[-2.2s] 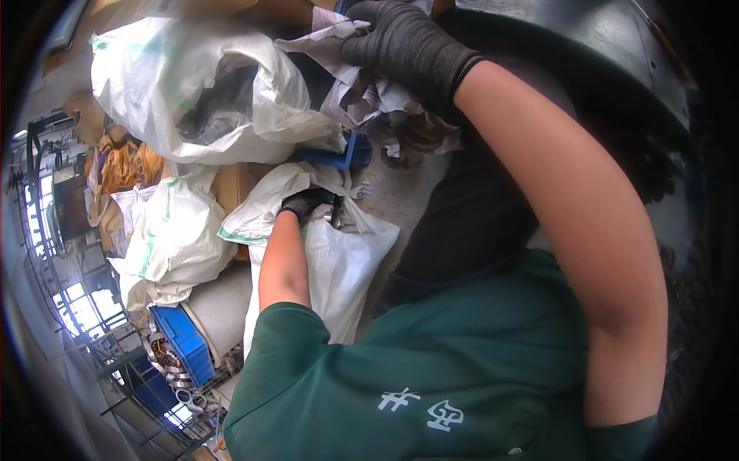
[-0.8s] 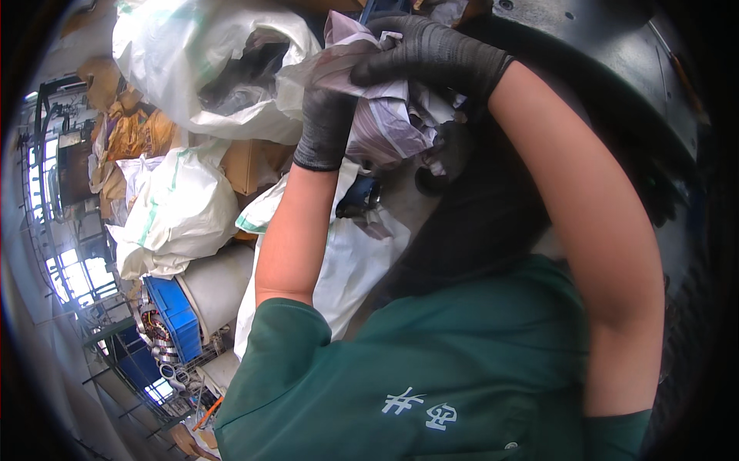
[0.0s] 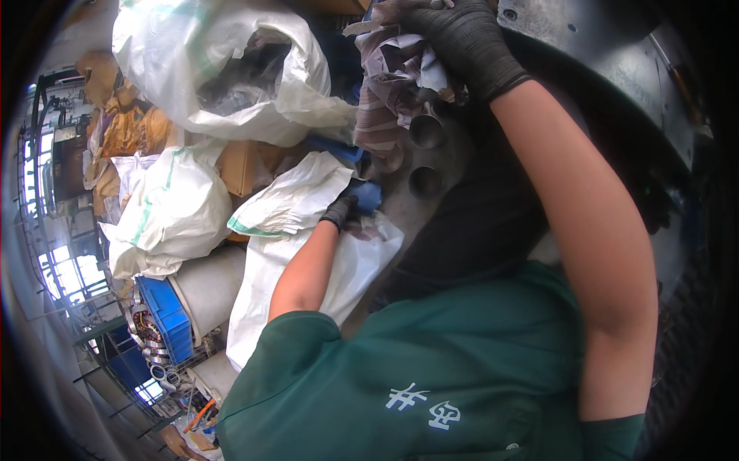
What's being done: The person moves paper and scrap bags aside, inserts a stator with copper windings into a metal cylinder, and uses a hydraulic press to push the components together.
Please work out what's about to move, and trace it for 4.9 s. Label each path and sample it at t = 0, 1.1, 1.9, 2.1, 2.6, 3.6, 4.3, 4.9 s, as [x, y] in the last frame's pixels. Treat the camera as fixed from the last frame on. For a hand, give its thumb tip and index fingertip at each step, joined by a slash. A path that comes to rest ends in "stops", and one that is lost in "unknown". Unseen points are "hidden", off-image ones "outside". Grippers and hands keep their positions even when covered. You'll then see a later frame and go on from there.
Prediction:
crumpled striped wrapping paper: [390, 83] [388, 103] [375, 110] [378, 109] [384, 103] [381, 103] [374, 95] [419, 101]
flattened white woven sack with green stripe: [294, 248] [286, 256] [287, 261] [276, 254] [280, 256] [312, 264] [311, 273] [286, 276]
left hand: [354, 197]/[354, 194] [389, 199]/[390, 183] [354, 215]/[355, 200] [333, 192]/[330, 184] [352, 240]/[347, 233] [339, 239]/[338, 231] [330, 173]/[325, 171] [377, 57]/[364, 20]
right hand: [387, 5]/outside [396, 38]/[394, 28] [373, 35]/[364, 8] [384, 34]/[376, 8] [379, 42]/[376, 15] [370, 46]/[372, 15] [377, 34]/[381, 6] [388, 12]/[369, 22]

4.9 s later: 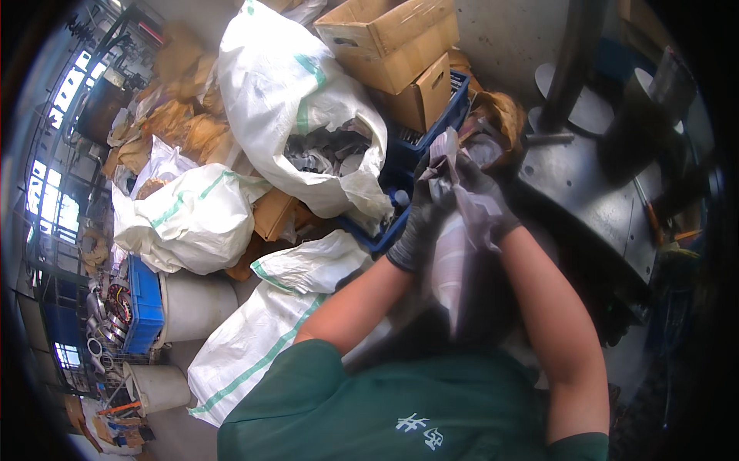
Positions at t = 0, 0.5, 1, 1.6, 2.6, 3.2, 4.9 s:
crumpled striped wrapping paper: [460, 219] [302, 113] [348, 145] hidden hidden hidden hidden
large open white sack of waste paper: [294, 115] [294, 115] [297, 99] [301, 105] [637, 77] stops
left hand: [450, 185]/[448, 155] [284, 112]/[280, 104] [355, 171]/[345, 139] [370, 158]/[368, 145] [416, 273]/[424, 260] [389, 209]/[387, 199] unknown
right hand: [461, 152]/[445, 153] [385, 174]/[401, 158] [380, 191]/[381, 172] [403, 191]/[398, 180] unknown

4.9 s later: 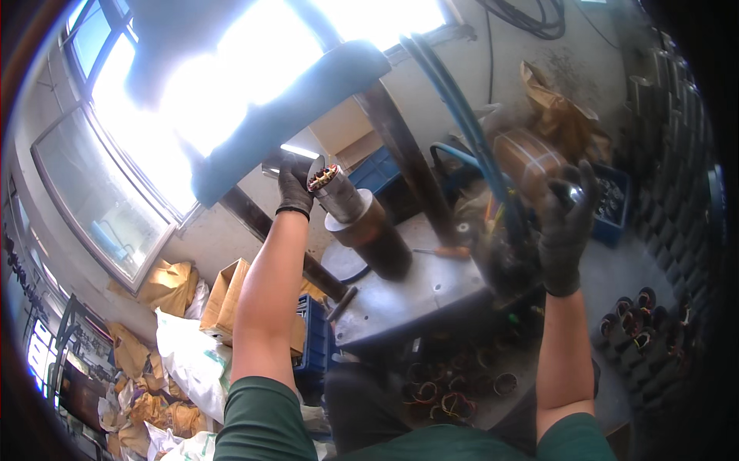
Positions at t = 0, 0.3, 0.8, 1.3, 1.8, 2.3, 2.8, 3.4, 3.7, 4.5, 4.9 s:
shiny steel motor housing cylinder: [294, 159] [301, 139] [309, 144] [311, 152] [317, 153] [322, 153] [324, 151] [329, 155] [324, 158] [326, 156] [329, 160]
blue press lever with ball knob: [572, 196] [573, 194] [562, 225] [550, 253] [538, 279] [560, 309] [553, 307] [555, 306] [542, 293] [556, 307] [557, 309]
left hand: [288, 156]/[299, 153] [297, 140]/[304, 142] [317, 148]/[301, 138] [321, 158]/[298, 148] [346, 179]/[323, 174] [345, 175]/[334, 171] [350, 177]/[333, 173] [352, 175]/[335, 168] [349, 174]/[334, 167] [356, 176]/[334, 165] [352, 176]/[328, 169]
right hand: [552, 197]/[579, 160] [553, 193]/[577, 160] [579, 184]/[580, 151] [565, 204]/[560, 194] [558, 312]/[564, 299] [575, 374]/[586, 370] [575, 366]/[580, 358] [574, 363]/[587, 360] [582, 334]/[580, 324] [571, 377]/[580, 369] [573, 364]/[582, 359]

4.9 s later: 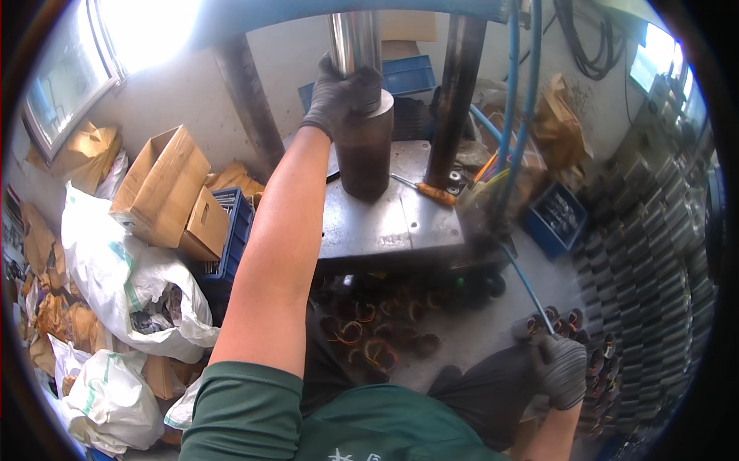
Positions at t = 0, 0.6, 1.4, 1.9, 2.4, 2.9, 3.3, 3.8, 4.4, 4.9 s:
shiny steel motor housing cylinder: [356, 44] [355, 53] [358, 66] [361, 70] [359, 73] [359, 74] [360, 73] [363, 73] [351, 200] [353, 202]
blue press lever with ball knob: [531, 294] [531, 293] [535, 285] [535, 289] [534, 285] [534, 279] [540, 267] [539, 270] [537, 274] [569, 292]
left hand: [377, 72]/[343, 54] [372, 71]/[343, 60] [377, 77]/[346, 67] [382, 82]/[355, 69] [375, 79]/[366, 78] [376, 80]/[363, 78] [373, 79]/[362, 76] [379, 81]/[338, 66] [356, 192]/[355, 192] [365, 193]/[360, 196]
right hand: [536, 349]/[544, 347] [532, 348]/[545, 351] [549, 335]/[546, 324] [549, 349]/[546, 339] [551, 343]/[546, 335] [560, 332]/[554, 321] [581, 287]/[578, 280] [574, 129]/[585, 133] [559, 296]/[567, 283] [359, 227]/[367, 206]

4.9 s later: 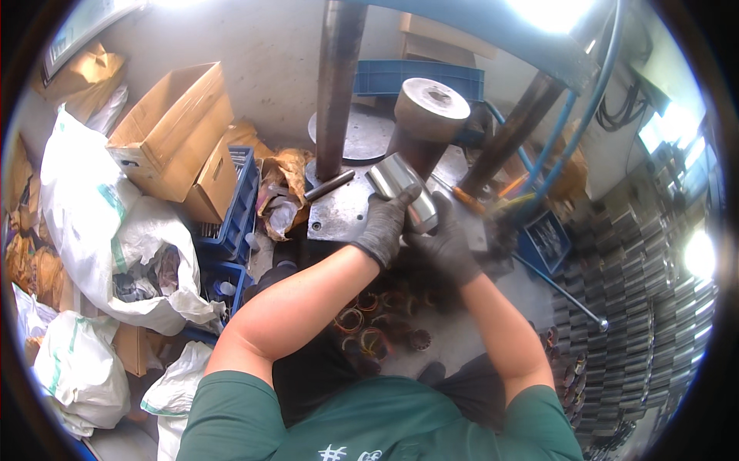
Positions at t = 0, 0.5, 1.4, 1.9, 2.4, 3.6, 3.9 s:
shiny steel motor housing cylinder: [402, 191] [392, 208] [391, 208] [390, 205] [401, 213] [548, 339] hidden
dull grey steel support sleeve: hidden hidden [417, 229] [496, 137] [444, 86] [440, 78] [440, 78]
left hand: [413, 185]/[399, 186] [384, 183]/[369, 166] [372, 157]/[366, 163] [379, 162]/[370, 165] [393, 164]/[388, 161] [386, 214]/[389, 204] [399, 207]/[395, 199]
right hand: [424, 220]/[417, 199] [403, 239]/[416, 194] [410, 250]/[425, 203] [478, 165]/[504, 135] [442, 112]/[467, 100] [553, 349]/[547, 349] [558, 345]/[546, 353]

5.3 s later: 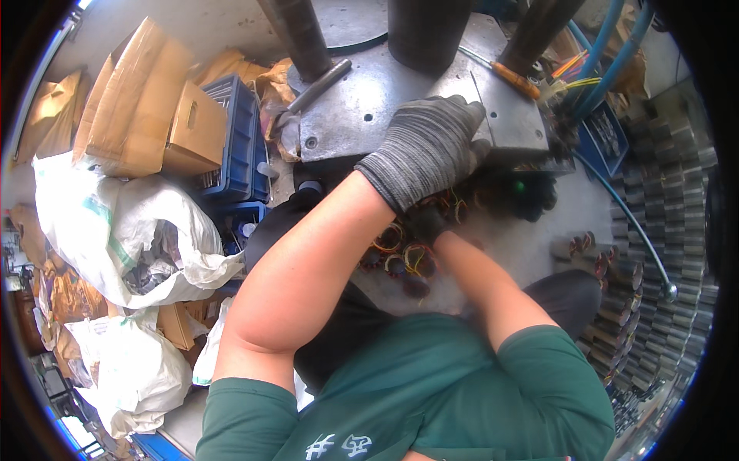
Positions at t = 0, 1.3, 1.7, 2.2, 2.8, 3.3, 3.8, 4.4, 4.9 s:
stator with copper windings and colored leads: hidden [513, 188] [386, 81] stops
stator with copper windings and colored leads: hidden [530, 182] [537, 177] [542, 182] [532, 179] [536, 177] [535, 152] [539, 182] [533, 169]
left hand: [483, 143]/[468, 117] [488, 210]/[509, 160] [392, 99]/[385, 59] [518, 214]/[561, 143] [511, 209]/[541, 126] [513, 201]/[561, 142] [524, 201]/[514, 117] [526, 222]/[540, 140] [514, 169]/[530, 143]
right hand: [411, 219]/[400, 206] [530, 189]/[522, 177] [573, 172]/[544, 165] [570, 169]/[533, 156] [566, 182]/[524, 161] [554, 189]/[512, 154] [555, 179]/[525, 134] [553, 185]/[536, 142] [535, 176]/[520, 148]

